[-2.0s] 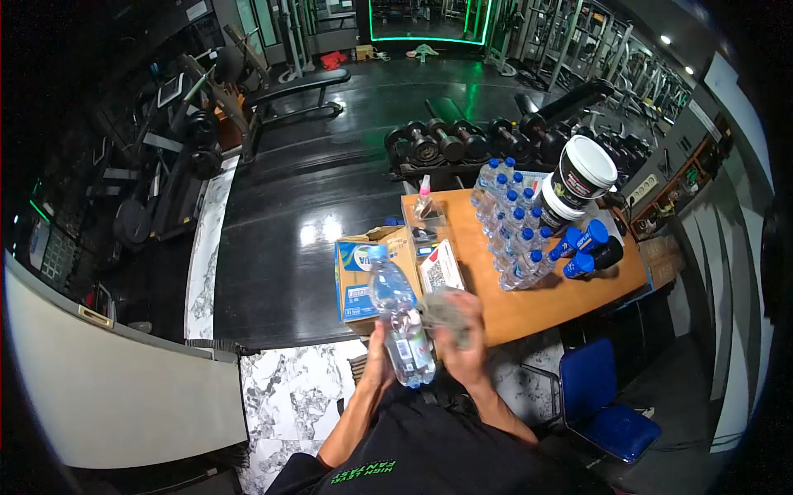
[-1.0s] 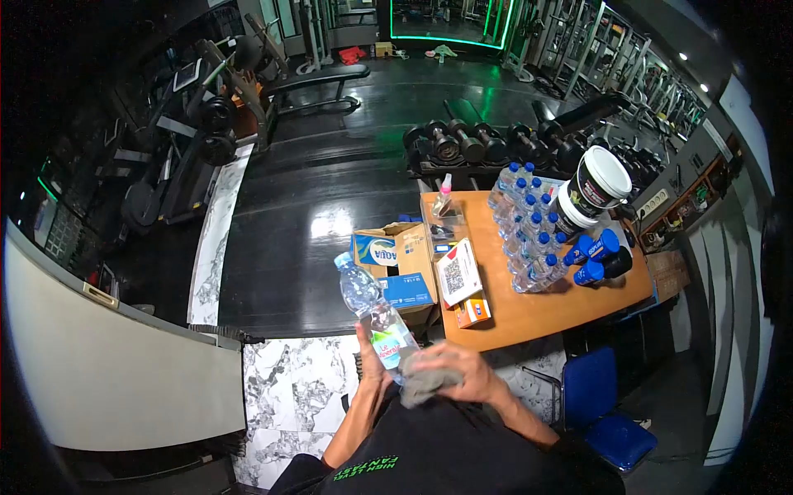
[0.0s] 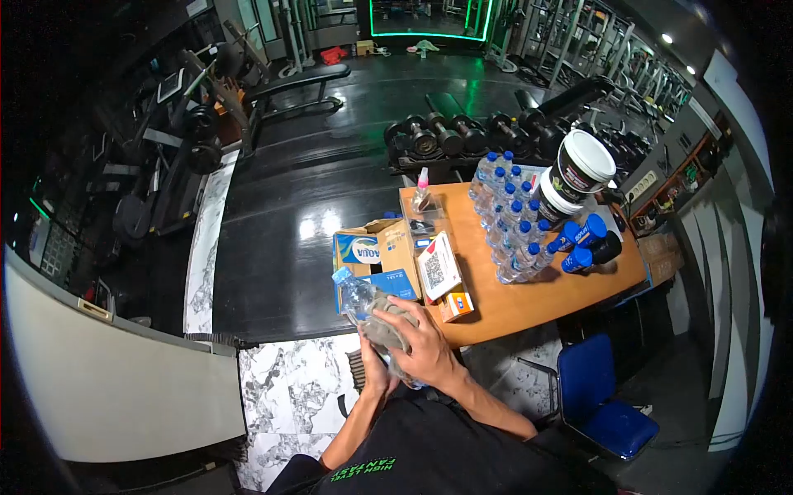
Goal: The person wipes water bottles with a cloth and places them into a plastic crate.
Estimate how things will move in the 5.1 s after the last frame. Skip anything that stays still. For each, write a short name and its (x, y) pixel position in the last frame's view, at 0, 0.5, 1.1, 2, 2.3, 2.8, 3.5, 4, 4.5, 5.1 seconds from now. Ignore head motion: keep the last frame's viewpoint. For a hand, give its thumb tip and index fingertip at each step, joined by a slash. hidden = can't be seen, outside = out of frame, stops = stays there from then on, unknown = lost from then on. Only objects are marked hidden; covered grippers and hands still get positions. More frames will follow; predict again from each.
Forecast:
clear Le Minerale water bottle: (377, 325) (372, 331) (362, 328) (367, 322) (366, 319) (365, 340) (357, 331) (318, 321) (352, 327) (372, 322)
grey cloth: (390, 329) (429, 368) (434, 361) (423, 345) (421, 362) (428, 345) (425, 333) (425, 358) (394, 356) (401, 349)
left hand: (354, 325)/(379, 307) (344, 324)/(386, 314) (331, 320)/(371, 312) (345, 312)/(369, 308) (370, 315)/(367, 301) (391, 331)/(360, 310) (365, 326)/(349, 307) (304, 314)/(316, 303) (320, 310)/(352, 302) (350, 305)/(379, 298)
right hand: (394, 344)/(387, 308) (423, 379)/(409, 345) (435, 373)/(424, 342) (419, 337)/(401, 331) (424, 332)/(403, 332) (443, 331)/(424, 327) (416, 326)/(403, 327) (440, 356)/(428, 337) (398, 372)/(383, 349) (406, 375)/(389, 350)

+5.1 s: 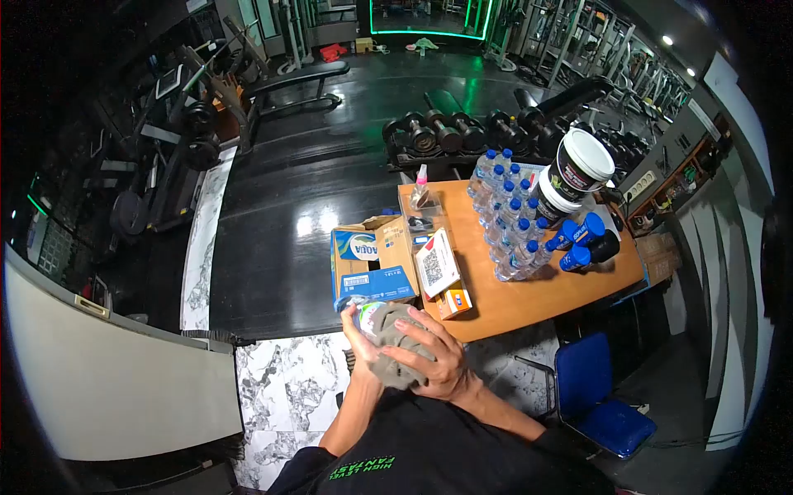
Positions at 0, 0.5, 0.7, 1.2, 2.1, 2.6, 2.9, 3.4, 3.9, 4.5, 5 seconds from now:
clear Le Minerale water bottle: (370, 318) (387, 326) (383, 323) (382, 327) (381, 318) (382, 323) (375, 330) (370, 330) (370, 330) (372, 331) (382, 326)
grey cloth: (400, 345) (442, 347) (457, 320) (444, 321) (413, 340) (450, 321) (427, 323) (417, 330) (415, 324) (421, 322) (443, 316)
left hand: (349, 301)/(378, 294) (361, 301)/(387, 300) (354, 297)/(383, 296) (350, 300)/(379, 298) (368, 301)/(392, 301) (355, 302)/(382, 301) (345, 307)/(372, 305) (340, 307)/(363, 305) (344, 308)/(368, 304) (343, 310)/(366, 307) (358, 299)/(389, 303)
right hand: (405, 371)/(389, 346) (443, 354)/(432, 339) (457, 335)/(460, 309) (443, 335)/(440, 311) (422, 363)/(406, 333) (445, 337)/(442, 306) (428, 339)/(421, 312) (412, 346)/(402, 325) (416, 337)/(404, 311) (416, 340)/(411, 315) (448, 329)/(439, 299)

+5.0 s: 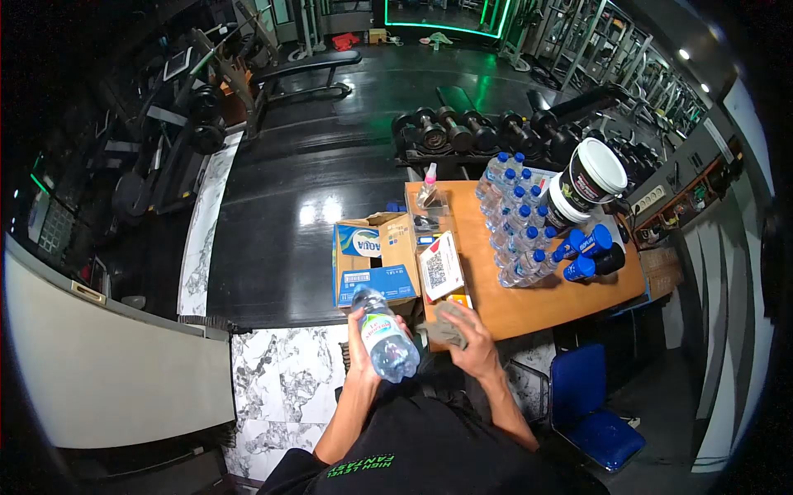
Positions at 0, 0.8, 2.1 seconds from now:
clear Le Minerale water bottle: (383, 333) (448, 301) (417, 262)
grey cloth: (446, 327) (506, 320) (438, 368)
left hand: (360, 304)/(392, 309) (422, 276)/(462, 287) (405, 226)/(446, 258)
right hand: (450, 339)/(443, 310) (507, 332)/(508, 303) (457, 370)/(457, 361)

